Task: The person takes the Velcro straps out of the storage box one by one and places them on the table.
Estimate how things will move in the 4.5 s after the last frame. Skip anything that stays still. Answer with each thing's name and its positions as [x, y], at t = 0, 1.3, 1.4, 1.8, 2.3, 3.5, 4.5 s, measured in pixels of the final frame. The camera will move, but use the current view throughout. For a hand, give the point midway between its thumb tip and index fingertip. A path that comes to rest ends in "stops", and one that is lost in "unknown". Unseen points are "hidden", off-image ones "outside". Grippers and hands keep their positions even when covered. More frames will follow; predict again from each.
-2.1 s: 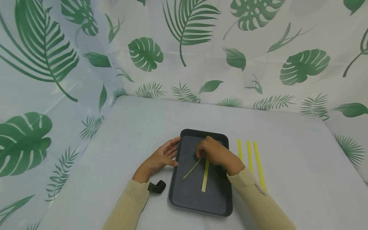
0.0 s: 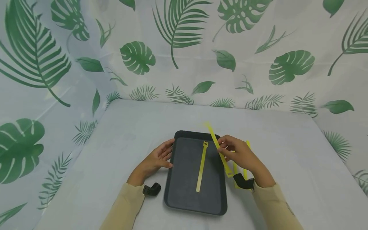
yellow Velcro strap: [219, 149] [250, 154] [252, 155] [258, 160] [261, 165] stops
right hand: [223, 148] [254, 151] [256, 152] [263, 158] [266, 161] [258, 155] [239, 151]

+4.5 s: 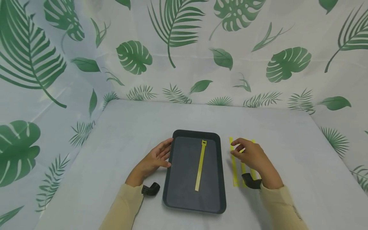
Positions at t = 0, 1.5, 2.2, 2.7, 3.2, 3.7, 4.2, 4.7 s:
yellow Velcro strap: [201, 165] [201, 165] [200, 165] [200, 165] [199, 163] [198, 161] [196, 152] [195, 144]
right hand: [237, 150] [209, 150] [207, 155] [209, 157] [210, 158] [208, 158] [203, 151] [202, 146]

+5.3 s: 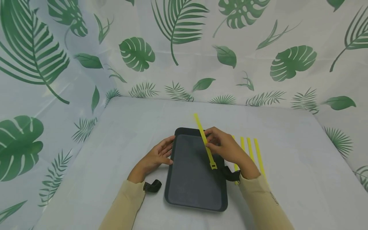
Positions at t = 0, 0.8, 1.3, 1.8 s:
yellow Velcro strap: [205, 141] [222, 143] [235, 148] [245, 150]
right hand: [211, 140] [226, 140] [239, 143] [250, 146]

